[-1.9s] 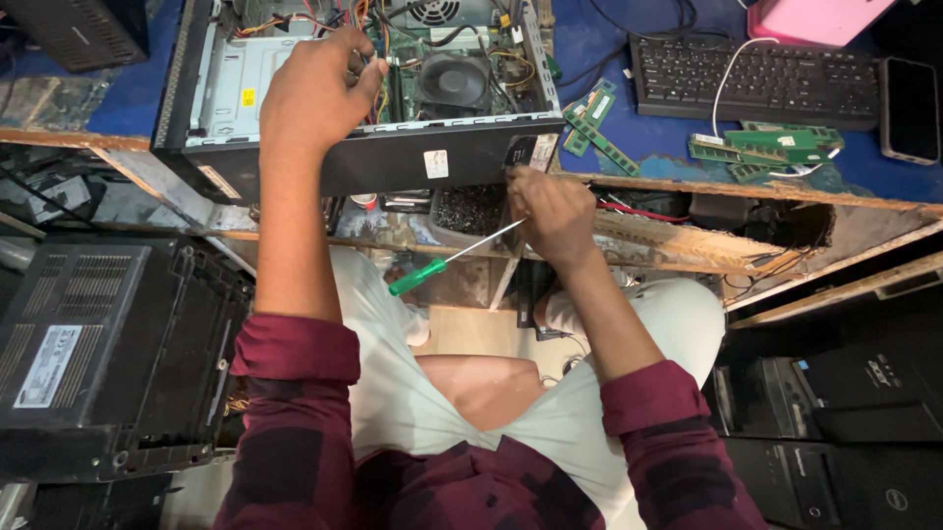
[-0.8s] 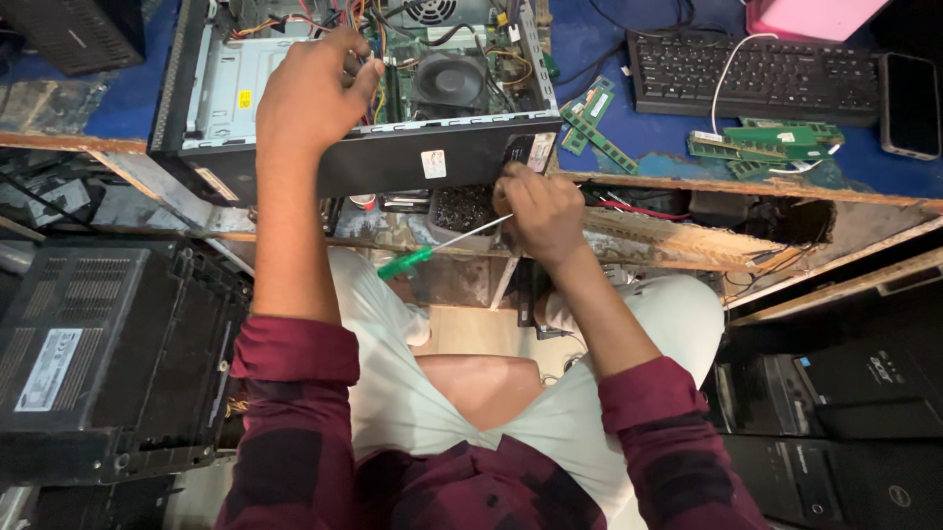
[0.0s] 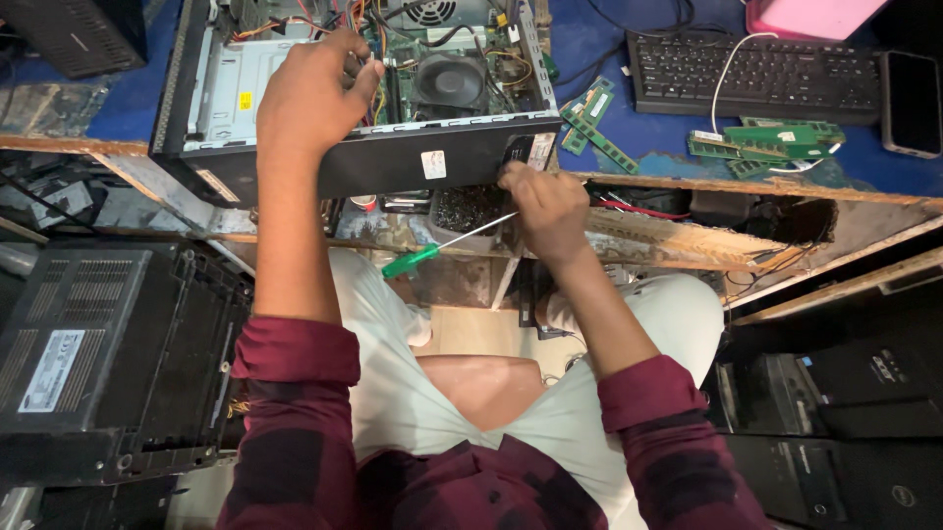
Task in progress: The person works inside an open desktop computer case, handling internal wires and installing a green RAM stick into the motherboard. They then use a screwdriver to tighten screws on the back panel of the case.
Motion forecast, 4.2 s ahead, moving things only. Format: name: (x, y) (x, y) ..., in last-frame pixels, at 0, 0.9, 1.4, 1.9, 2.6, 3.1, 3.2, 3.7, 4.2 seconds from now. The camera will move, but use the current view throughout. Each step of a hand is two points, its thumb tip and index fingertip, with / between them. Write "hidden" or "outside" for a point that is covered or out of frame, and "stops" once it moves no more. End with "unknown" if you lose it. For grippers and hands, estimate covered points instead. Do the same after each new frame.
green-handled screwdriver: (452, 241) (464, 262) (462, 242) (456, 241) (467, 276) (456, 252) (450, 250) (442, 240) (557, 238)
right hand: (512, 185)/(509, 182) (516, 202)/(517, 200) (510, 188)/(513, 190) (524, 184)/(507, 168) (508, 203)/(511, 207) (513, 187)/(510, 177) (510, 185)/(506, 175) (500, 182)/(504, 179) (525, 167)/(539, 171)

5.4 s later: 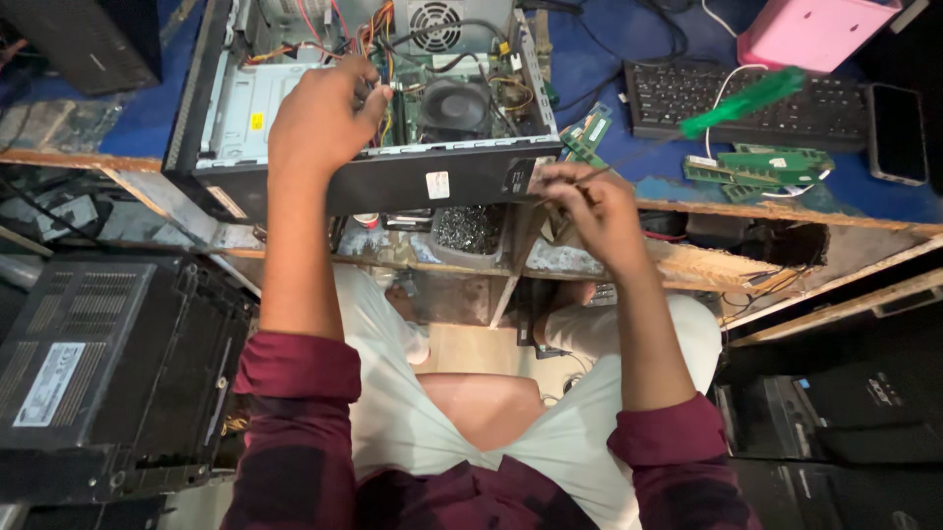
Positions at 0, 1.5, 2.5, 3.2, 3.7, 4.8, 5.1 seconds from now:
green-handled screwdriver: (663, 141) (648, 156) (653, 168) (641, 160) (643, 140) (630, 170) (632, 159)
right hand: (563, 186)/(557, 189) (534, 175)/(555, 181) (541, 178)/(550, 180) (530, 179)/(542, 183) (532, 182)/(549, 182) (526, 182)/(539, 183) (531, 181)/(541, 184)

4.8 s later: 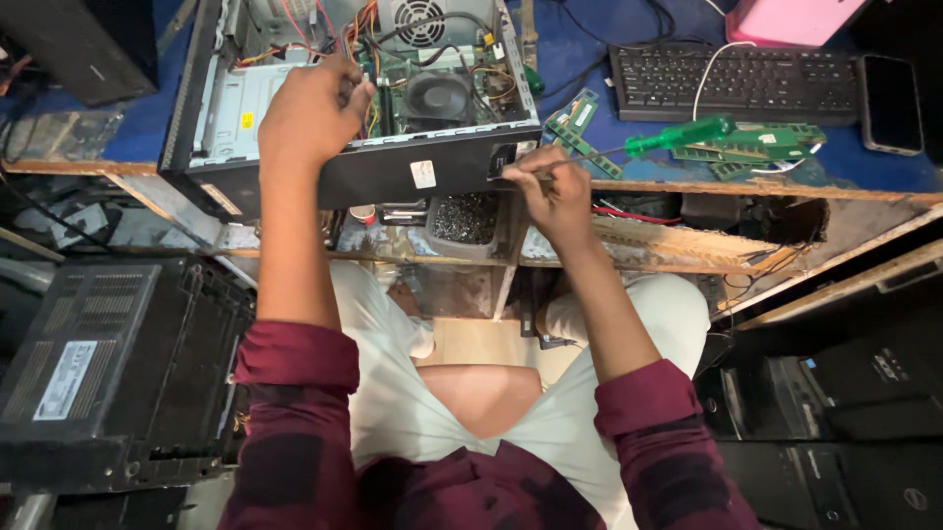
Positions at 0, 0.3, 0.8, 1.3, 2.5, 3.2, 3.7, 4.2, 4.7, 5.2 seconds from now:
green-handled screwdriver: (613, 150) (615, 140) (621, 153) (638, 109) (479, 236) (464, 215) (473, 250) (575, 217) (724, 162) (694, 156)
left hand: (370, 91)/(354, 81) (368, 89)/(354, 83) (369, 92)/(352, 85) (371, 89)/(354, 79) (182, 171)/(119, 183) (194, 175)/(119, 171) (192, 169)/(135, 156) (190, 172)/(125, 154) (189, 172)/(126, 156) (186, 175)/(143, 153)
right hand: (511, 168)/(524, 169) (516, 168)/(526, 169) (519, 170)/(524, 172) (533, 164)/(546, 163) (480, 195)/(487, 198) (471, 199)/(487, 197) (485, 205)/(511, 217) (530, 169)/(563, 213) (623, 127)/(625, 167) (566, 137)/(597, 170)

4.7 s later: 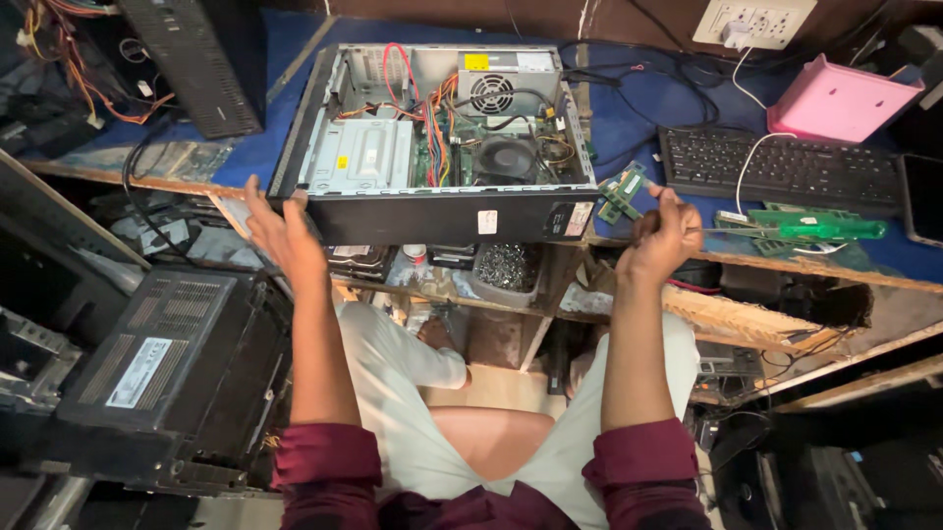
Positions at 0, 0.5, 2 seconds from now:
green-handled screwdriver: (766, 231) (738, 223) (684, 258)
right hand: (672, 193)/(672, 228) (620, 197)/(647, 228) (645, 188)/(651, 196)

